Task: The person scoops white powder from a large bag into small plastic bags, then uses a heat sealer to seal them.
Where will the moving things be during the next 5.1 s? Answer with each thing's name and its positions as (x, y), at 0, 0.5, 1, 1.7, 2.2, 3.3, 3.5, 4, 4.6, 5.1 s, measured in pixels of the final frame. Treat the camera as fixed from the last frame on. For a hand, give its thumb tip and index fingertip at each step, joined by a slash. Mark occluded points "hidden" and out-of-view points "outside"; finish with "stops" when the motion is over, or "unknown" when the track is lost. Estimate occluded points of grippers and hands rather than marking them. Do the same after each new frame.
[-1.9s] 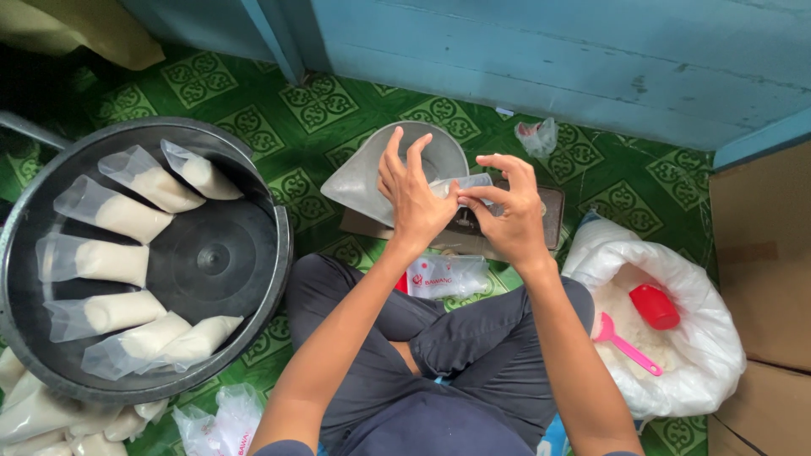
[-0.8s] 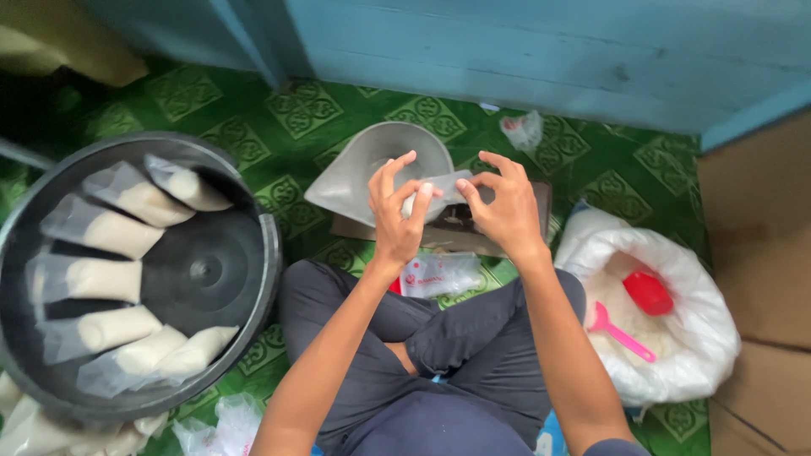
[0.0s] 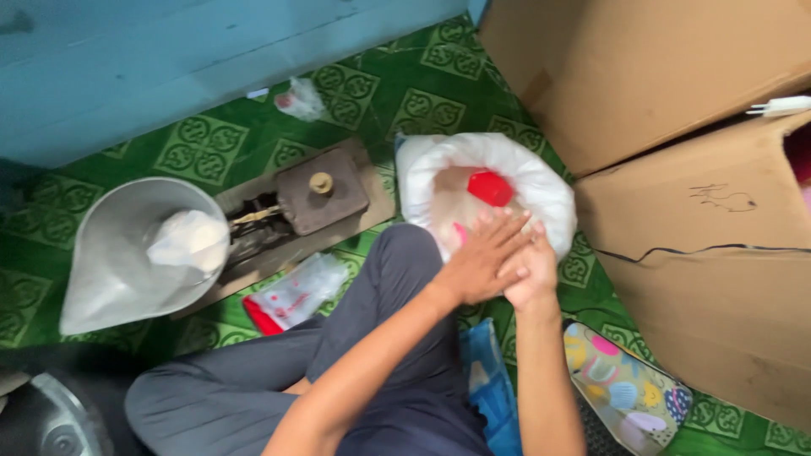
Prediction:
pink plastic spoon: (460, 233) (460, 233) (473, 248) (477, 229) (478, 220) (496, 236) (500, 238) (507, 237) (500, 219) (342, 243)
left hand: (527, 271)/(534, 231) (509, 177)/(509, 161) (426, 276)/(398, 248) (378, 333)/(351, 312) (377, 334)/(351, 313) (379, 335)/(352, 314) (379, 335)/(352, 314) (377, 335)/(351, 315) (374, 351)/(342, 324) (371, 352)/(341, 326)
right hand: (557, 223)/(520, 209) (491, 213)/(514, 177) (483, 270)/(481, 259) (482, 263)/(486, 245) (488, 246)/(482, 233) (513, 258)/(510, 252) (514, 262)/(514, 253) (519, 263)/(520, 254) (531, 239)/(536, 224) (407, 233)/(410, 210)

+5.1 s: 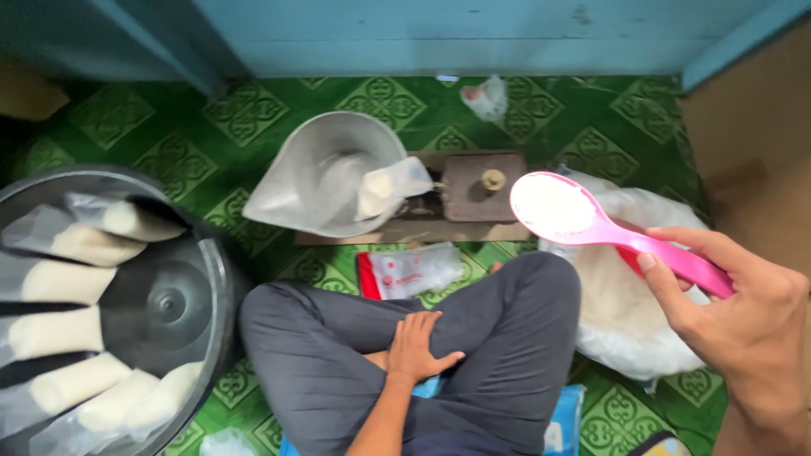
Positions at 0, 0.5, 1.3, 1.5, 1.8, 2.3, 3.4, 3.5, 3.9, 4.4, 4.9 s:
pink plastic spoon: (602, 231) (458, 206) (421, 176) (416, 175) (414, 174) (400, 178) (397, 179) (397, 179) (423, 174) (565, 196) (655, 314)
right hand: (647, 251)/(662, 229) (493, 222)/(491, 201) (450, 185)/(450, 169) (444, 181)/(447, 167) (438, 179)/(444, 165) (419, 190)/(422, 170) (421, 191)/(416, 174) (424, 192)/(420, 173) (456, 185)/(448, 165) (596, 226)/(609, 204) (662, 347)/(666, 332)

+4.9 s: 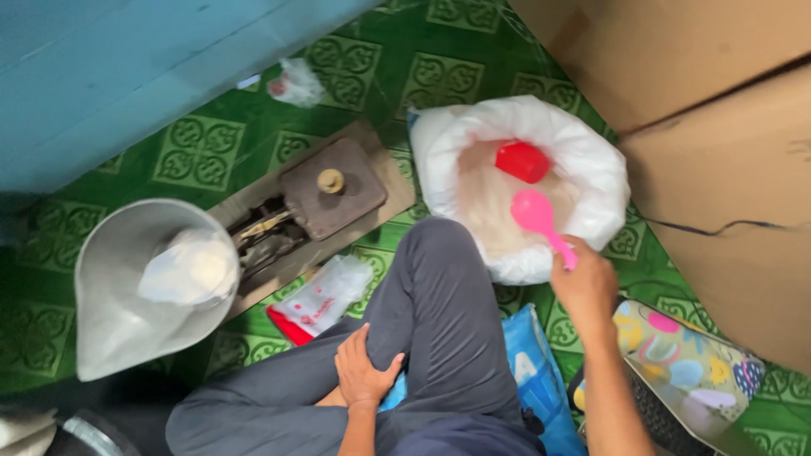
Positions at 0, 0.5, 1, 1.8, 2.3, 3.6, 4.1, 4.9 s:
pink plastic spoon: (544, 227) (501, 205) (525, 217) (536, 208) (508, 194) (197, 275) (187, 275) (185, 283)
right hand: (560, 256)/(560, 238) (501, 233)/(506, 214) (537, 241)/(539, 230) (551, 234)/(555, 222) (543, 214)/(547, 193) (220, 279)/(222, 252) (207, 282)/(213, 250) (218, 292)/(205, 275)

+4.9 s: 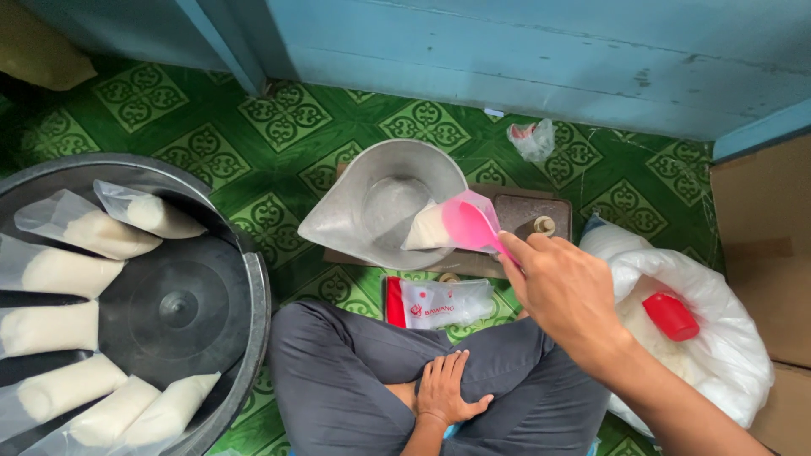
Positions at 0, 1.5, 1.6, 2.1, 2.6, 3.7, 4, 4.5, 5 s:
pink plastic spoon: (483, 234) (638, 360) (637, 352) (661, 365) (670, 370) (691, 374) (701, 370) (726, 341) (600, 276)
right hand: (506, 258)/(504, 239) (630, 393)/(631, 376) (628, 378)/(627, 364) (664, 396)/(665, 377) (685, 400)/(673, 391) (696, 403)/(696, 394) (711, 402)/(709, 393) (762, 381)/(771, 361) (641, 306)/(644, 282)

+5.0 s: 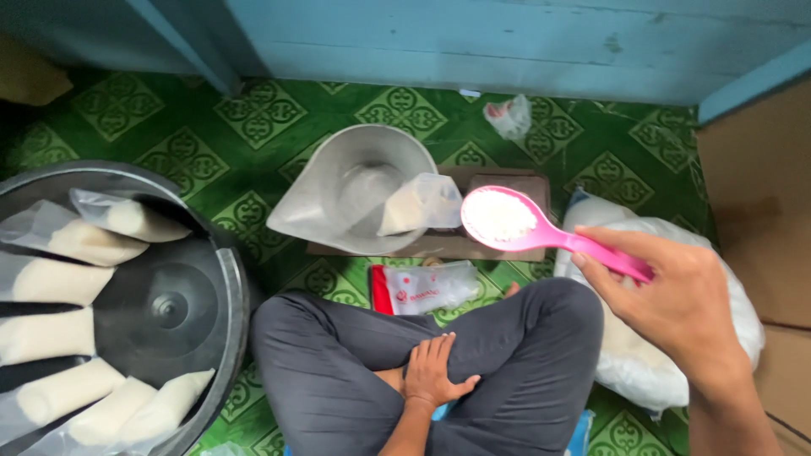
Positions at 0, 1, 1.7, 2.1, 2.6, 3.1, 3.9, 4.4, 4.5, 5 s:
pink plastic spoon: (542, 233) (466, 201) (443, 199) (454, 203) (650, 244) (672, 346) (644, 336) (686, 355) (675, 348) (669, 337)
right hand: (582, 258)/(585, 234) (502, 211)/(493, 186) (475, 227)/(465, 205) (489, 223)/(484, 208) (672, 279)/(695, 256) (680, 381)/(678, 364) (656, 370)/(648, 346) (685, 392)/(687, 372) (673, 388)/(675, 364) (669, 372)/(672, 351)

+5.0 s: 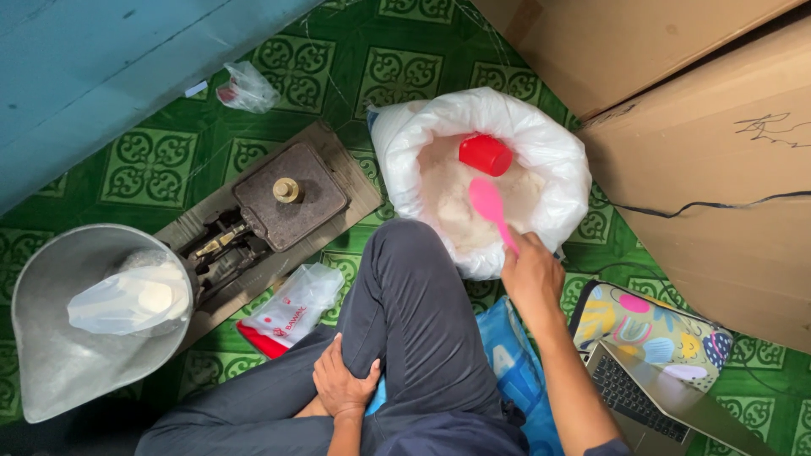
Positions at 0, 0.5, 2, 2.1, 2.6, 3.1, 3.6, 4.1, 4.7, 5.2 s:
pink plastic spoon: (494, 214) (465, 223) (473, 222) (474, 223) (474, 222) (485, 218) (490, 210) (465, 197) (260, 284) (168, 334)
left hand: (376, 358)/(338, 337) (376, 357)/(339, 336) (376, 358)/(338, 337) (376, 358)/(338, 336) (377, 357)/(339, 336) (377, 357)/(339, 336) (377, 356)/(340, 335) (374, 354)/(339, 334) (325, 390)/(319, 362) outside/(37, 419)
right hand: (508, 248)/(505, 224) (486, 244)/(482, 227) (499, 240)/(495, 235) (499, 239)/(493, 235) (498, 239)/(498, 248) (499, 242)/(500, 230) (509, 235)/(510, 225) (499, 224)/(504, 208) (306, 300)/(311, 277) (197, 341)/(213, 312)

